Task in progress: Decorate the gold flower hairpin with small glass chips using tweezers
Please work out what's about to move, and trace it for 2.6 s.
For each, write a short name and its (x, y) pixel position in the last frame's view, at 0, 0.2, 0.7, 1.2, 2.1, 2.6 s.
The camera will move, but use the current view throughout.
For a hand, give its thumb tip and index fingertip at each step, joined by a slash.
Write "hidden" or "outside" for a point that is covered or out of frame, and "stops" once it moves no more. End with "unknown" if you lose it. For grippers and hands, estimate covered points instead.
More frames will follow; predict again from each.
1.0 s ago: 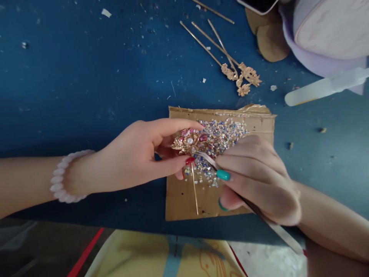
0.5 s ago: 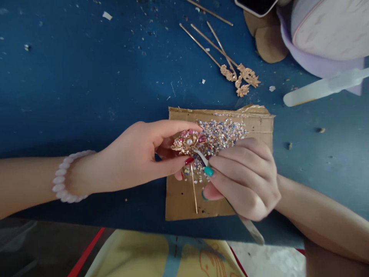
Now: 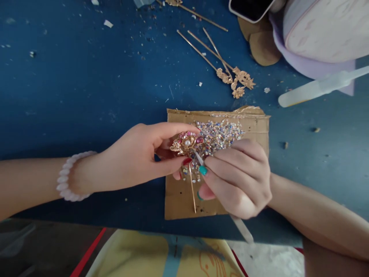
metal tweezers: (221, 196) (223, 197) (211, 194) (208, 192) (250, 152) (251, 147)
right hand: (197, 182)/(208, 183) (200, 184)/(210, 183) (197, 180)/(200, 182) (196, 182)/(199, 183) (223, 152)/(212, 153) (233, 146)/(216, 152)

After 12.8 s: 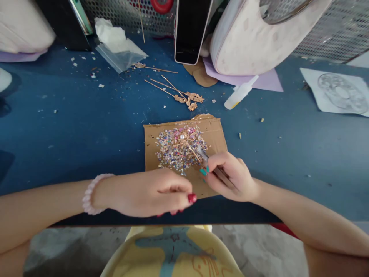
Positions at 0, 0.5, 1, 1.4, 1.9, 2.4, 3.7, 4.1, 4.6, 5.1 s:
gold flower hairpin with pearl and pink chips: (184, 139) (166, 169) (167, 178) (168, 172) (169, 171) (170, 170) (169, 170) (169, 171) (169, 168) (169, 166)
metal tweezers: (218, 170) (207, 205) (217, 178) (224, 160) (220, 162) (224, 158) (229, 160) (225, 163) (222, 163) (224, 167)
left hand: (193, 202)/(176, 212) (186, 179)/(168, 200) (181, 197)/(157, 213) (182, 191)/(158, 207) (182, 190)/(159, 205) (182, 190)/(160, 207) (184, 189)/(161, 206) (183, 189)/(161, 205) (184, 186)/(161, 206) (187, 181)/(163, 205)
right hand: (207, 171)/(211, 176) (195, 202)/(200, 211) (206, 174)/(192, 168) (209, 156)/(203, 156) (205, 157)/(203, 159) (207, 157)/(211, 159) (210, 157)/(215, 163) (207, 163)/(210, 166) (204, 163)/(208, 166) (204, 166)/(208, 168)

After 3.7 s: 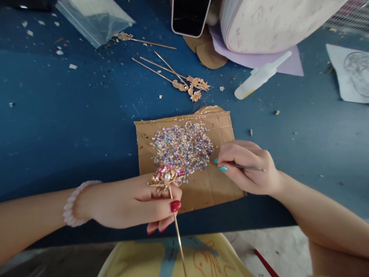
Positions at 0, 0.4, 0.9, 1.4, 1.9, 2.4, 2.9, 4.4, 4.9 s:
metal tweezers: (241, 167) (237, 171) (233, 171) (235, 176) (236, 181) (236, 181) (232, 173) (227, 157) (229, 152)
left hand: (186, 204)/(159, 225) (186, 203)/(160, 224) (187, 202)/(159, 224) (191, 199)/(162, 222) (192, 200)/(163, 224) (190, 202)/(162, 225) (183, 203)/(161, 224) (181, 199)/(148, 213) (185, 194)/(143, 207)
right hand: (217, 163)/(223, 169) (215, 172)/(217, 173) (211, 170)/(214, 172) (210, 174)/(215, 175) (211, 177)/(216, 178) (211, 178)/(214, 179) (209, 173)/(211, 174) (207, 156)/(208, 159) (210, 149)/(212, 155)

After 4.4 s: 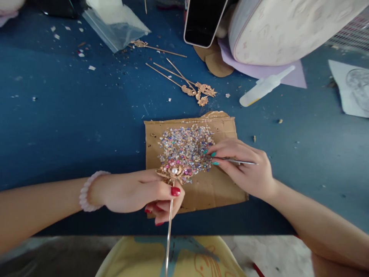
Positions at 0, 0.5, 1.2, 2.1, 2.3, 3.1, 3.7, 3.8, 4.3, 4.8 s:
gold flower hairpin with pearl and pink chips: (175, 173) (176, 172) (176, 174) (177, 175) (177, 175) (174, 177) (170, 181) (170, 180) (178, 181) (179, 178)
metal tweezers: (231, 160) (233, 155) (231, 165) (233, 157) (229, 156) (225, 163) (229, 159) (231, 158) (233, 152) (236, 142)
left hand: (186, 197)/(154, 208) (191, 191)/(149, 202) (182, 194)/(153, 205) (187, 197)/(155, 206) (187, 198)/(154, 207) (184, 201)/(152, 210) (183, 199)/(160, 229) (181, 198)/(160, 228) (181, 201)/(155, 215) (182, 200)/(160, 215)
right hand: (211, 158)/(212, 161) (214, 151)/(216, 157) (211, 163)/(213, 165) (211, 155)/(213, 158) (208, 155)/(210, 157) (209, 164)/(211, 164) (212, 159)/(213, 161) (212, 156)/(214, 159) (218, 149)/(215, 152) (222, 139)/(220, 143)

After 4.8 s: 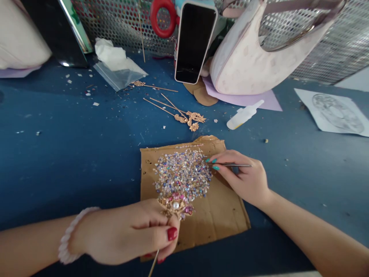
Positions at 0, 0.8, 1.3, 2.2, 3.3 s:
gold flower hairpin with pearl and pink chips: (175, 208) (176, 208) (177, 199) (175, 192) (171, 183)
metal tweezers: (228, 165) (229, 168) (232, 167) (245, 197) (228, 199)
left hand: (179, 235)/(155, 257) (180, 237)/(158, 258) (178, 232)/(175, 244) (183, 222)/(158, 245) (179, 215)/(153, 235)
right hand: (216, 162)/(214, 166) (214, 165)/(212, 168) (216, 164)/(215, 168) (222, 196)/(221, 198) (212, 205)/(213, 208)

